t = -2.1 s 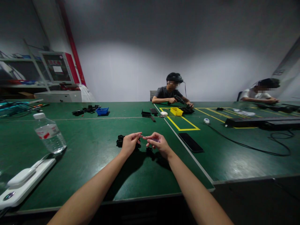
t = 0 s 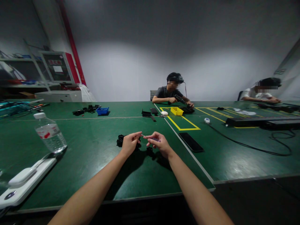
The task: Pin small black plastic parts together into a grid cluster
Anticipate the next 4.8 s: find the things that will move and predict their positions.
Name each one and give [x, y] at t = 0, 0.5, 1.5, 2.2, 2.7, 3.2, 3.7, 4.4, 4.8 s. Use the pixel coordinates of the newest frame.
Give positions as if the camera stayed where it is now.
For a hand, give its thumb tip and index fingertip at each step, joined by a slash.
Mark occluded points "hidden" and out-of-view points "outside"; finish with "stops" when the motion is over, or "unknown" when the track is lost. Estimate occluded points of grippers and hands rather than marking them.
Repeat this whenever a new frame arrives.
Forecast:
small black plastic part: [150, 151] [150, 151] [150, 151] [150, 151] [150, 151] [148, 149] [140, 140] stops
left hand: [140, 135]/[142, 133] [140, 136]/[143, 133] [140, 136]/[143, 133] [146, 145]/[150, 145] [151, 152]/[152, 144] [150, 154]/[150, 147] [142, 143]/[144, 137] stops
right hand: [148, 140]/[150, 140] [148, 139]/[150, 139] [148, 137]/[150, 138] [151, 135]/[153, 137] [151, 135]/[153, 136] [152, 134]/[153, 135] [152, 134]/[153, 135] [148, 138]/[150, 139] [146, 139]/[148, 141]

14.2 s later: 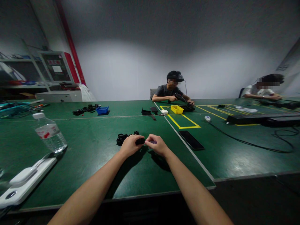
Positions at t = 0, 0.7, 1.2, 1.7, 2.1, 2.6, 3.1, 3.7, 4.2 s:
thin purple-handled screwdriver: [150, 142] [152, 141] [153, 135] stops
small black plastic part: [140, 141] [140, 140] [134, 134] [137, 140] [138, 143] [139, 145] [138, 144] stops
left hand: [143, 144]/[145, 139] [142, 143]/[144, 137] [138, 135]/[137, 131] [142, 142]/[143, 136] [143, 147]/[145, 141] [142, 150]/[145, 142] [143, 148]/[143, 145] [141, 147]/[142, 139] [143, 147]/[141, 136]
right hand: [145, 142]/[148, 144] [145, 141]/[147, 143] [152, 134]/[154, 136] [155, 131]/[158, 134] [155, 131]/[158, 135] stops

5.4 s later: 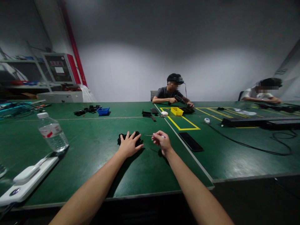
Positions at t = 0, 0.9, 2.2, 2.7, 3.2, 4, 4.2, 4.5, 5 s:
left hand: [144, 146]/[141, 135] [137, 137]/[135, 133] [140, 137]/[138, 135] [140, 137]/[138, 134] [140, 136]/[139, 132] [149, 153]/[147, 153] [149, 154]/[147, 154] stops
right hand: [153, 134]/[155, 137] [152, 134]/[156, 137] [152, 134]/[155, 137] [152, 134]/[154, 137] [151, 134]/[154, 137] [154, 131]/[155, 135] [155, 130]/[155, 135] [154, 139]/[155, 139] [156, 142]/[156, 140]

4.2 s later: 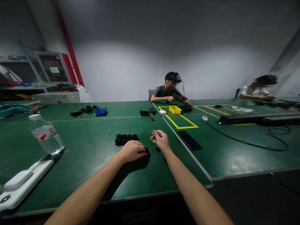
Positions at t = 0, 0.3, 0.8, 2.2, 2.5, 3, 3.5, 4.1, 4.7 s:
tiny metal pin: hidden hidden hidden [152, 141] [152, 141] [152, 141] [152, 140] [146, 142] [145, 143]
left hand: [147, 154]/[145, 154] [148, 155]/[146, 155] [149, 154]/[146, 155] [146, 148]/[140, 153] [146, 148]/[141, 153] [146, 148]/[141, 153] [146, 147]/[143, 150] [145, 146]/[147, 143] [145, 145]/[145, 145]
right hand: [152, 130]/[152, 135] [152, 139]/[153, 139] [154, 141]/[154, 140] [154, 140]/[155, 140] [153, 142]/[155, 141] [154, 141]/[154, 140] [153, 140]/[154, 139] [143, 144]/[149, 141] [143, 145]/[149, 142]

